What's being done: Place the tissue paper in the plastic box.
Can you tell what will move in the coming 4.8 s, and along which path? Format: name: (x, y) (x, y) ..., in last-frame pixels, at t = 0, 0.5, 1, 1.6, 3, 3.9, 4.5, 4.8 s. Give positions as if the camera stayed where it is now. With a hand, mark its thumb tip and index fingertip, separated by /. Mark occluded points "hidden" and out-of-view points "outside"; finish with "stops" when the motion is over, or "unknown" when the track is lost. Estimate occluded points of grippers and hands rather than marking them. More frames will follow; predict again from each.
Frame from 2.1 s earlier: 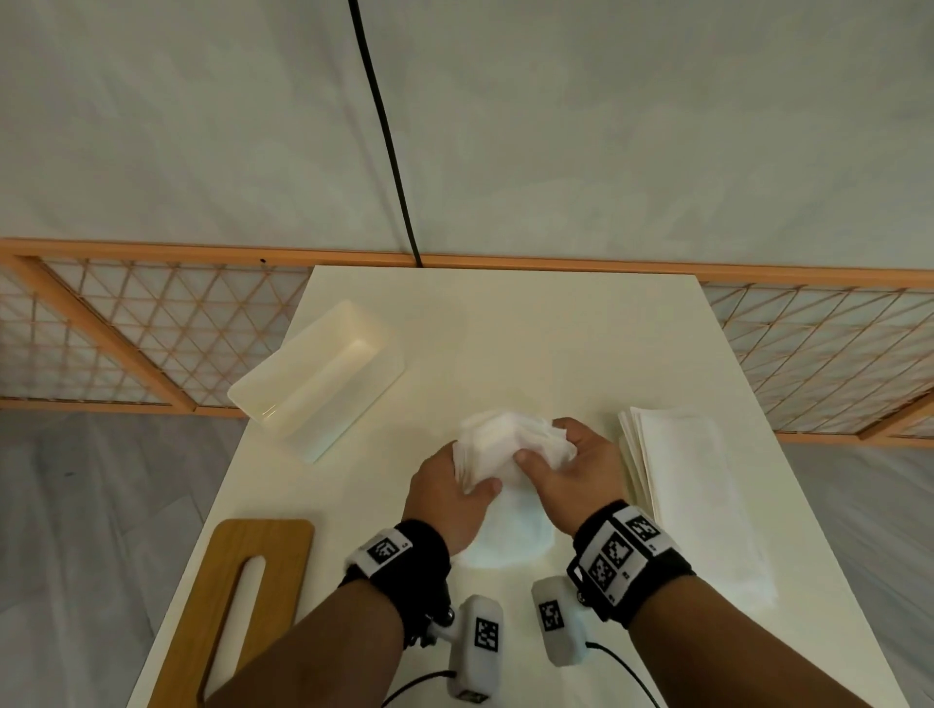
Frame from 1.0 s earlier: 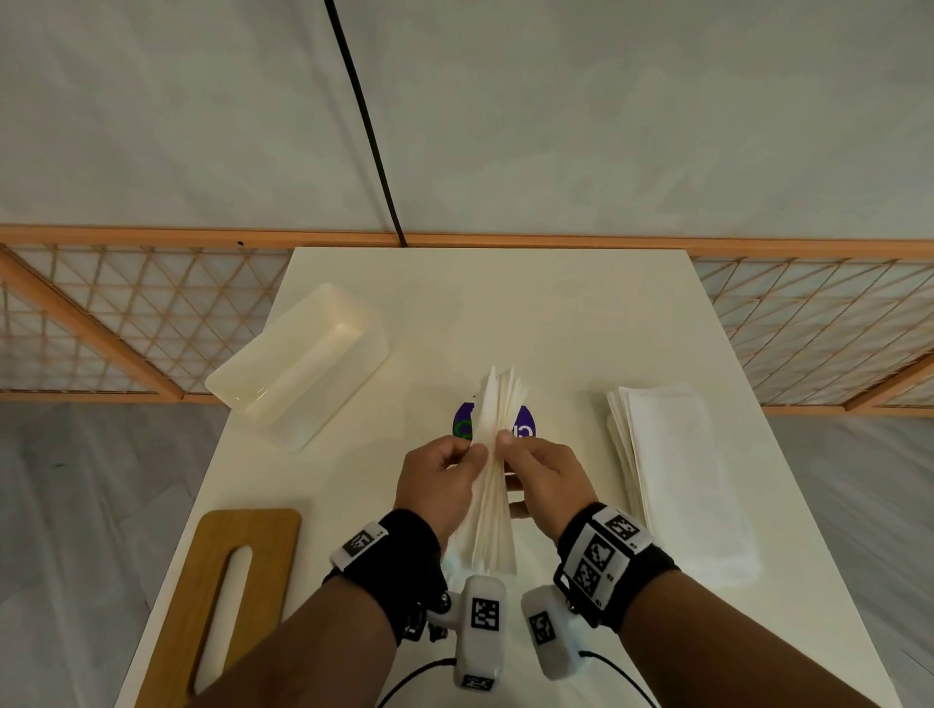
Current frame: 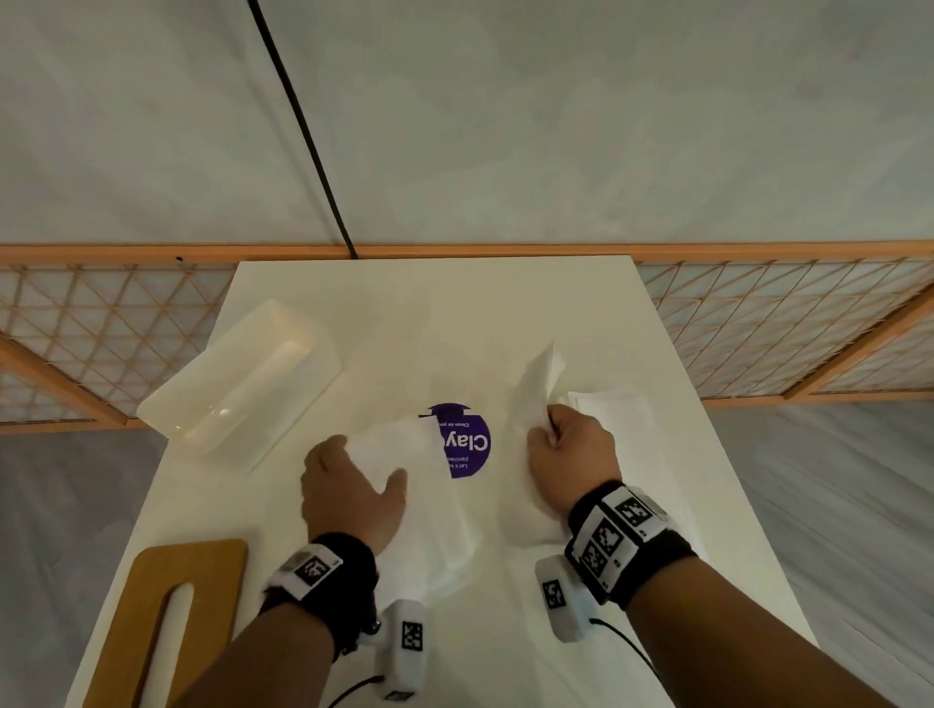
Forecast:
stack of white tissue paper: (628, 435) (589, 395) (661, 426) (634, 466) (619, 472) stops
left hand: (403, 471)/(348, 442) (602, 420)/(602, 402) (664, 431)/(647, 402) (641, 459)/(619, 448) (574, 421)/(509, 398) (407, 504)/(361, 493) (388, 490)/(380, 499) (390, 489)/(375, 495)
right hand: (545, 430)/(543, 447) (599, 429)/(616, 383) (673, 433)/(663, 417) (652, 438)/(665, 443) (635, 424)/(682, 415) (440, 481)/(451, 491) (490, 468)/(492, 473) (513, 424)/(513, 419)

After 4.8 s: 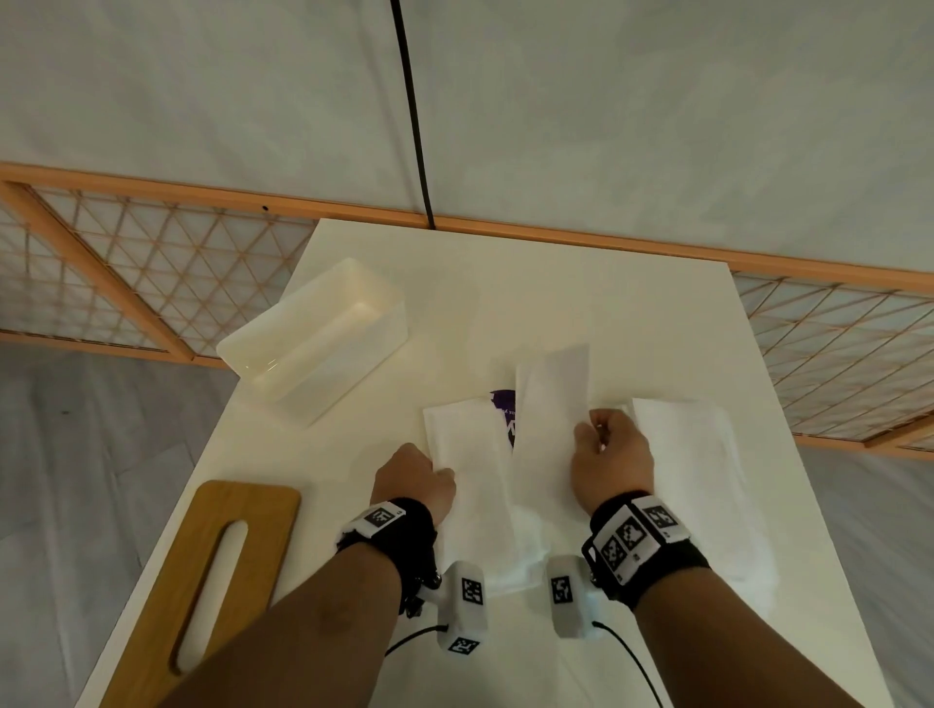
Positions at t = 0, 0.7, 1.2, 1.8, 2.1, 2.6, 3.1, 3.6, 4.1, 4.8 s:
stack of white tissue paper: (476, 493) (480, 492) (494, 462) (488, 474) (489, 466) (484, 472) (482, 459) (476, 457) (491, 442) (519, 417)
left hand: (443, 467)/(427, 470) (460, 467)/(426, 482) (491, 476)/(475, 453) (456, 438)/(472, 451) (456, 427)/(454, 449) (449, 428)/(469, 446) (472, 442)/(481, 450) (467, 431)/(469, 455) (469, 428)/(478, 413) (500, 424)/(491, 395)
right hand: (586, 423)/(586, 418) (506, 473)/(539, 467) (497, 471)/(532, 466) (523, 452)/(534, 455) (539, 429)/(550, 443) (510, 429)/(532, 433) (463, 442)/(491, 440) (507, 443)/(512, 462) (505, 459)/(534, 432) (534, 428)/(542, 410)

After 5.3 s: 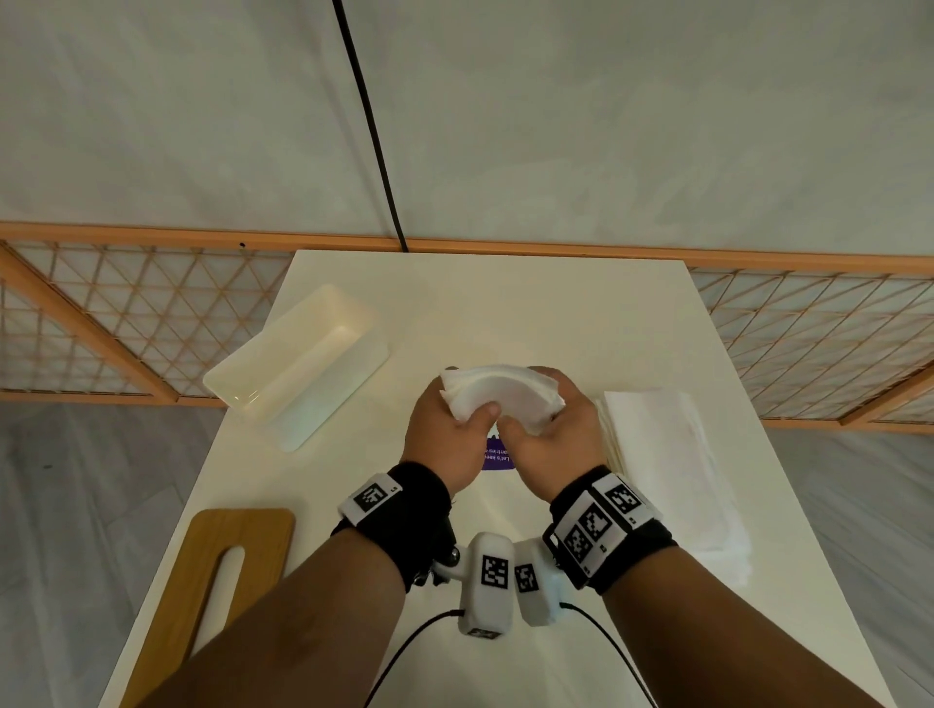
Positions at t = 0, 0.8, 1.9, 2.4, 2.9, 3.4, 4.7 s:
stack of white tissue paper: (502, 399) (520, 406) (654, 464) (610, 492) (603, 484) (599, 485) (582, 502)
left hand: (487, 405)/(485, 389) (503, 431)/(504, 415) (650, 454)/(611, 468) (600, 453)/(519, 419) (579, 435)/(513, 412) (534, 426)/(511, 432) (526, 405)/(518, 419)
right hand: (506, 417)/(514, 389) (528, 425)/(533, 408) (668, 473)/(685, 473) (635, 443)/(663, 417) (642, 475)/(681, 516) (647, 450)/(710, 457) (609, 438)/(642, 437)

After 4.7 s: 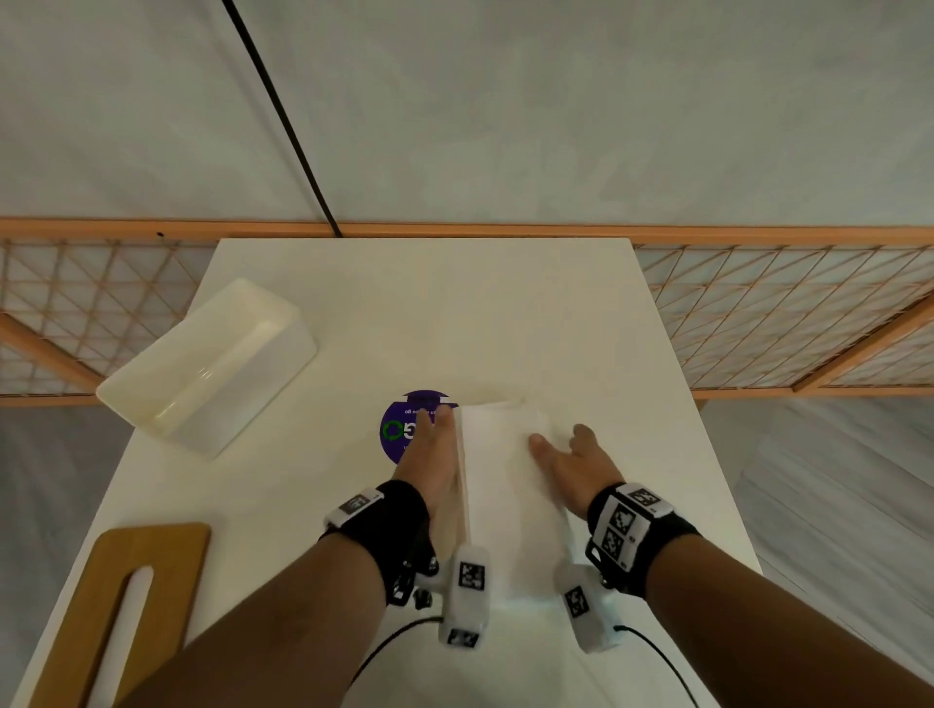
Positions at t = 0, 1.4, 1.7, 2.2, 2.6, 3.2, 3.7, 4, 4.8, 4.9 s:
stack of white tissue paper: (508, 499) (474, 519) (474, 505) (472, 507) (476, 505) (486, 496) (432, 443) (427, 447) (500, 371) (507, 364)
translucent white plastic box: (209, 366) (209, 366) (209, 366) (209, 366) (209, 366) (209, 366) (209, 366) (209, 366) (372, 389) (385, 427)
left hand: (446, 404)/(446, 415) (452, 560)/(426, 581) (417, 485)/(388, 520) (447, 500)/(403, 524) (449, 508)/(378, 503) (474, 509)/(473, 468) (434, 433)/(432, 406) (393, 374)/(409, 397) (386, 472)/(396, 457) (398, 499)/(420, 484)
right hand: (533, 433)/(573, 427) (486, 479)/(521, 446) (502, 470)/(555, 464) (497, 490)/(532, 484) (502, 488)/(521, 477) (503, 487)/(509, 432) (428, 434)/(423, 438) (413, 452)/(419, 428) (517, 349)/(493, 361) (526, 344)/(499, 352)

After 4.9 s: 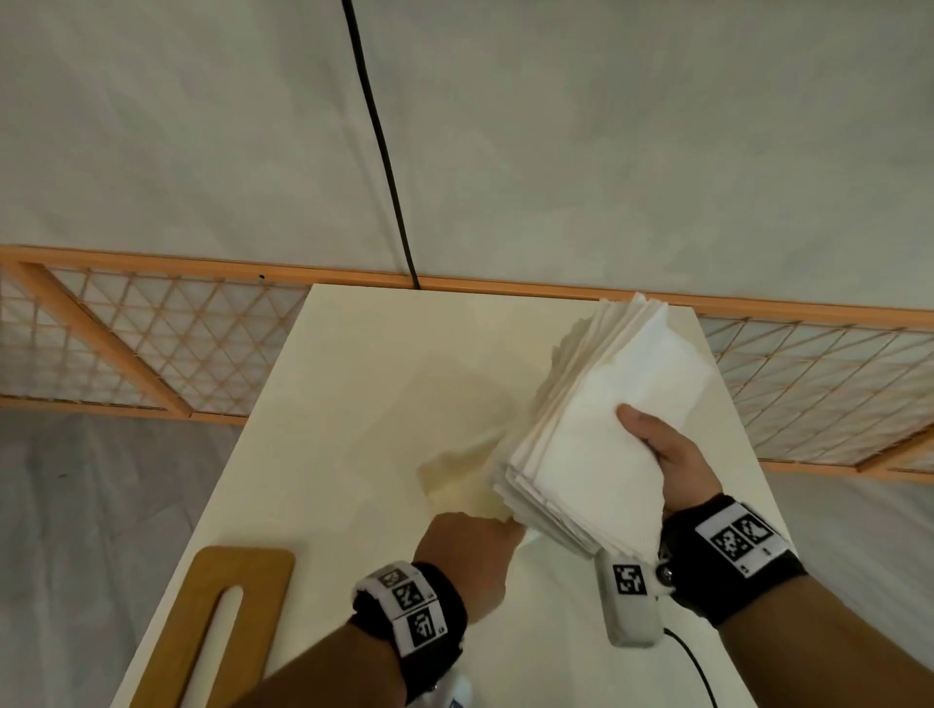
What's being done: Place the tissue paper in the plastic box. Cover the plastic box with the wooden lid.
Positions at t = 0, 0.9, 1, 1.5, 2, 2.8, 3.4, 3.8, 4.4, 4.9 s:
stack of white tissue paper: (606, 434) (533, 521) (536, 534) (525, 489) (539, 521) (538, 557) (527, 564) (535, 566) (518, 563) (515, 563)
translucent white plastic box: (474, 479) (549, 595) stops
left hand: (481, 550)/(499, 536) (532, 486)/(552, 323) (504, 496)/(533, 374) (480, 449)/(484, 436) (488, 493)/(488, 499) (460, 539)/(447, 546) (430, 549)/(420, 550) (488, 610)/(500, 524) (439, 603)/(448, 519) (477, 606)/(477, 521)
right hand: (624, 417)/(599, 422) (515, 502)/(518, 457) (512, 517)/(510, 457) (635, 476)/(564, 476) (585, 543)/(590, 524) (593, 542)/(618, 532) (596, 555)/(631, 552) (579, 557)/(629, 562) (571, 646)/(584, 553) (568, 602)/(538, 512)

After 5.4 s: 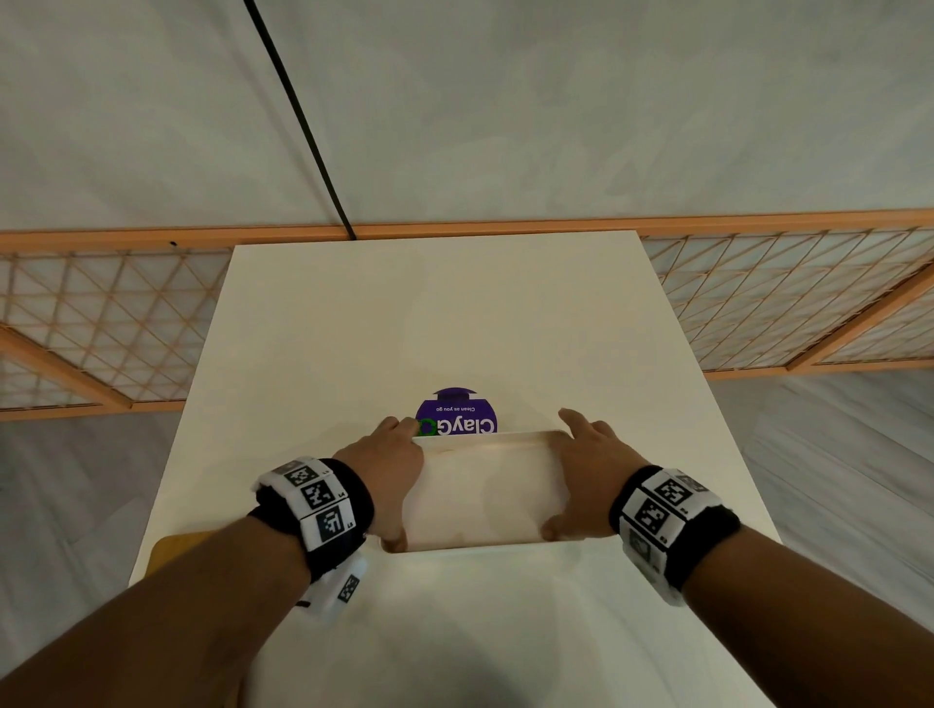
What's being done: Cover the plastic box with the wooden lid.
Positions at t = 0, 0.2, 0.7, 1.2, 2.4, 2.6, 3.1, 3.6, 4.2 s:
stack of white tissue paper: (483, 495) (485, 493) (487, 486) (484, 488) (475, 478) stops
slotted wooden lid: (175, 553) (175, 553) (175, 553) (175, 553) (174, 673) (177, 645) (241, 508) (513, 467) (493, 480)
left hand: (406, 550)/(406, 472) (401, 547)/(396, 476) (478, 516)/(454, 458) (425, 493)/(409, 488) (272, 538)/(146, 510) (269, 599)/(152, 545) (391, 495)/(393, 339) (378, 367)/(395, 394) (392, 428)/(400, 441)
right hand: (544, 533)/(550, 440) (567, 525)/(550, 435) (523, 487)/(525, 461) (543, 472)/(545, 451) (548, 417)/(573, 441) (540, 408)/(571, 414) (476, 385)/(491, 379) (554, 415)/(549, 390) (554, 415)/(572, 441)

